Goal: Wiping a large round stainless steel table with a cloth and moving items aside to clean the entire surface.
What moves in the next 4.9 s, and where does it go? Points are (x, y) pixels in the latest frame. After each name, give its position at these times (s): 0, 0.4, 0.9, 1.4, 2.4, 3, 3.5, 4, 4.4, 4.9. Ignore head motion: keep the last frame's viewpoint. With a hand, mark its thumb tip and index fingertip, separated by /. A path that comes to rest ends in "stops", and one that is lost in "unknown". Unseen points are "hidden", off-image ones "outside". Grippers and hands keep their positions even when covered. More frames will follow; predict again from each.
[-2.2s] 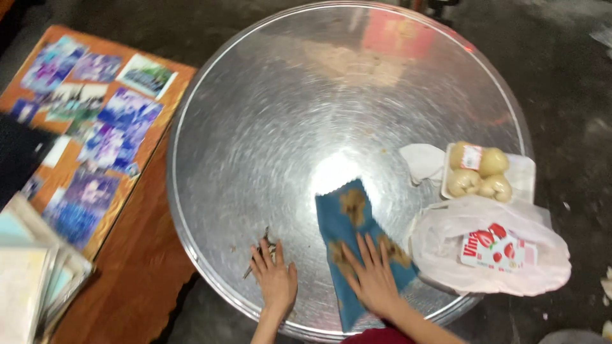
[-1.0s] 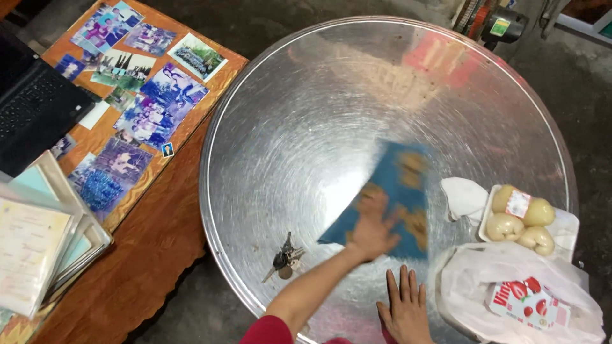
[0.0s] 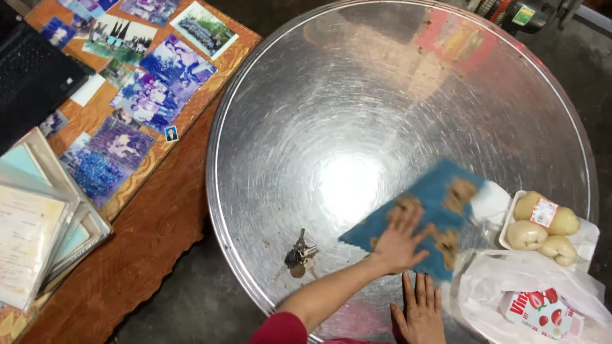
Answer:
blue teddy bear print cloth: (426, 220) (267, 147) (270, 233) (346, 212) (427, 275) (276, 226) (414, 310) (279, 253) (385, 301) (293, 271)
bunch of keys: (299, 255) (299, 255) (370, 249) (447, 243) (478, 229) stops
left hand: (426, 246)/(430, 217) (296, 166)/(278, 144) (295, 251)/(278, 231) (368, 241)/(358, 215) (412, 294)/(414, 266) (311, 243)/(292, 226) (303, 269)/(310, 254) (268, 301)/(265, 284) (283, 289)/(287, 277) (313, 299)/(302, 269)
right hand: (393, 306)/(406, 276) (391, 310)/(404, 278) (309, 298)/(294, 275) (435, 275)/(441, 252) (422, 298)/(428, 278) (400, 304)/(402, 286) (408, 306)/(417, 282) (259, 297)/(250, 266) (362, 323)/(355, 296) (292, 281)/(285, 259)

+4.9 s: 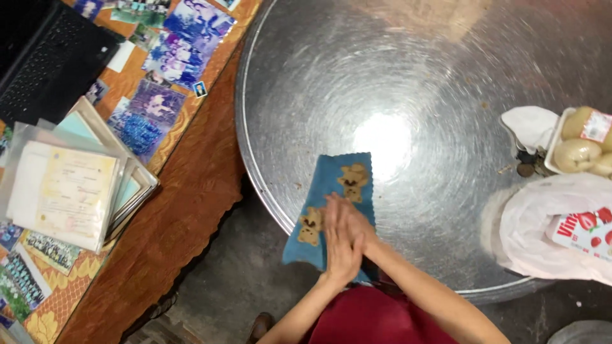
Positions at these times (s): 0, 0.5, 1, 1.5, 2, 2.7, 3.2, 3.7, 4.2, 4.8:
blue teddy bear print cloth: (333, 212) (258, 141) (296, 161) (390, 229) (403, 247) (403, 247) (403, 247) (439, 233) (452, 245) (497, 253)
white plastic bag with yogurt pack: (561, 227) (561, 227) (561, 227) (561, 227) (568, 231) (520, 207) (298, 135) (278, 140) stops
left hand: (355, 233)/(342, 207) (278, 145)/(254, 128) (323, 164)/(313, 142) (417, 248)/(421, 219) (526, 219)/(506, 183) (439, 175)/(453, 170) (252, 120)/(255, 113) (254, 127)/(221, 116) (441, 224)/(441, 204) (466, 248)/(464, 231)
right hand: (332, 223)/(324, 204) (392, 224)/(390, 200) (383, 222)/(382, 196) (454, 221)/(444, 208) outside outside (355, 122)/(354, 110) (399, 228)/(416, 198) (428, 250)/(425, 235) (509, 270)/(502, 257)

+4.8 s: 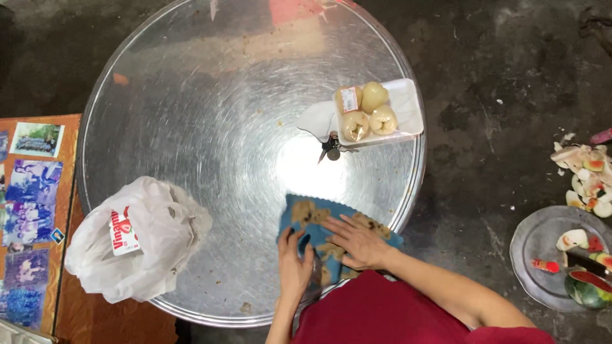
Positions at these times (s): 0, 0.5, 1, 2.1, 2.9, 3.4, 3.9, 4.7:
blue teddy bear print cloth: (333, 237) (352, 218) (334, 225) (365, 215) (401, 160) (363, 180) (275, 232) (383, 74)
bunch of keys: (331, 147) (331, 147) (331, 147) (331, 147) (312, 155) (270, 169) (223, 275) (222, 266)
wrapped foam tray of fruit: (377, 112) (377, 112) (377, 112) (377, 112) (369, 111) (330, 132) (226, 224) (232, 218)
white face mask: (318, 119) (318, 119) (318, 119) (318, 119) (312, 114) (271, 139) (181, 261) (190, 264)
left hand: (306, 248)/(302, 233) (323, 246)/(319, 234) (312, 261)/(308, 249) (292, 235)/(294, 225) (337, 113)/(329, 127) (295, 144)/(288, 152) (201, 250)/(209, 253) (318, 194)/(302, 184)
right hand: (342, 248)/(328, 241) (360, 244)/(340, 220) (340, 250)/(317, 226) (382, 239)/(363, 221) (407, 141)/(414, 122) (366, 166)/(372, 142) (269, 216)/(265, 199) (347, 95)/(356, 73)

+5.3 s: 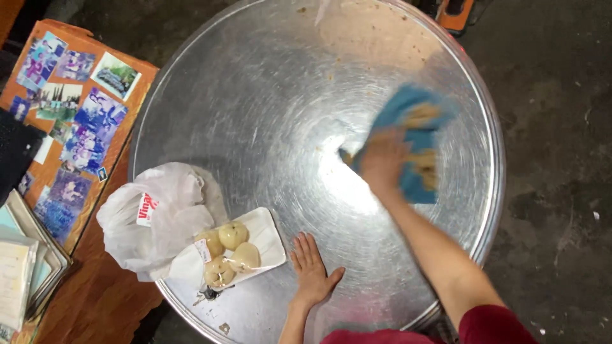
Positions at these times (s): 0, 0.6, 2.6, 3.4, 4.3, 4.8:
blue teddy bear print cloth: (404, 143) (464, 166) (255, 166) (365, 164) (417, 256) (359, 229)
left hand: (344, 268)/(308, 238) (338, 267)/(303, 239) (302, 168)/(281, 151) (407, 195)/(404, 171) (430, 296)/(444, 271) (386, 268)/(384, 241)
right hand: (367, 157)/(370, 139) (420, 167)/(427, 149) (437, 205)/(454, 189) (504, 219)/(494, 203) (489, 200)/(488, 188) (483, 195)/(489, 187)

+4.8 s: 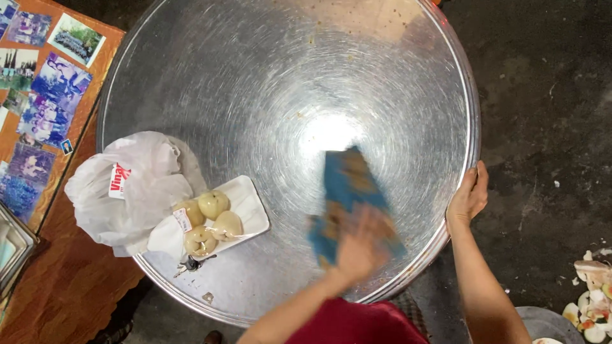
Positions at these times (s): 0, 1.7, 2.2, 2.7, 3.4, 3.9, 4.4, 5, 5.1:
blue teddy bear print cloth: (352, 205) (290, 120) (411, 241) (386, 195) (418, 232) (442, 155) (361, 97) (348, 72) (371, 14)
left hand: (379, 244)/(377, 216) (329, 147)/(315, 124) (417, 278)/(429, 258) (323, 262)/(293, 245) (327, 261)/(294, 240) (344, 246)/(311, 230) (343, 161)/(308, 153) (338, 155)/(308, 146) (338, 152)/(308, 145)
right hand: (475, 171)/(480, 163) (468, 194)/(488, 188) (453, 209)/(483, 197) (381, 215)/(385, 202) (408, 249)/(413, 222) (426, 166)/(444, 135) (373, 112)/(357, 97) (360, 78)/(350, 66) (363, 38)/(359, 15)

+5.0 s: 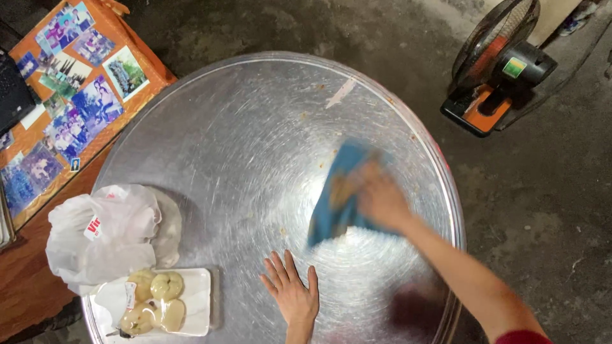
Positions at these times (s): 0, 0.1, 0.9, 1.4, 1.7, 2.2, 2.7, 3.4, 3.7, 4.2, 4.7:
blue teddy bear print cloth: (350, 194) (392, 148) (305, 248) (409, 265) (386, 330) outside (323, 275) (316, 243) (281, 201) (251, 145) (408, 156)
left hand: (310, 270)/(285, 251) (311, 268)/(284, 251) (312, 280)/(290, 261) (309, 277)/(281, 261) (304, 279)/(275, 260) (296, 275)/(284, 255) (291, 279)/(278, 257) (372, 257)/(349, 231) (343, 212)/(314, 195) (285, 158)/(274, 142) (397, 188)/(406, 168)
right hand: (359, 204)/(354, 190) (378, 165)/(380, 144) (325, 252)/(312, 232) (393, 291)/(399, 267) outside/(389, 321) outside (322, 302)/(322, 282) (377, 240)/(373, 219) (432, 220)/(446, 197) (430, 211)/(442, 194) (423, 212)/(436, 194)

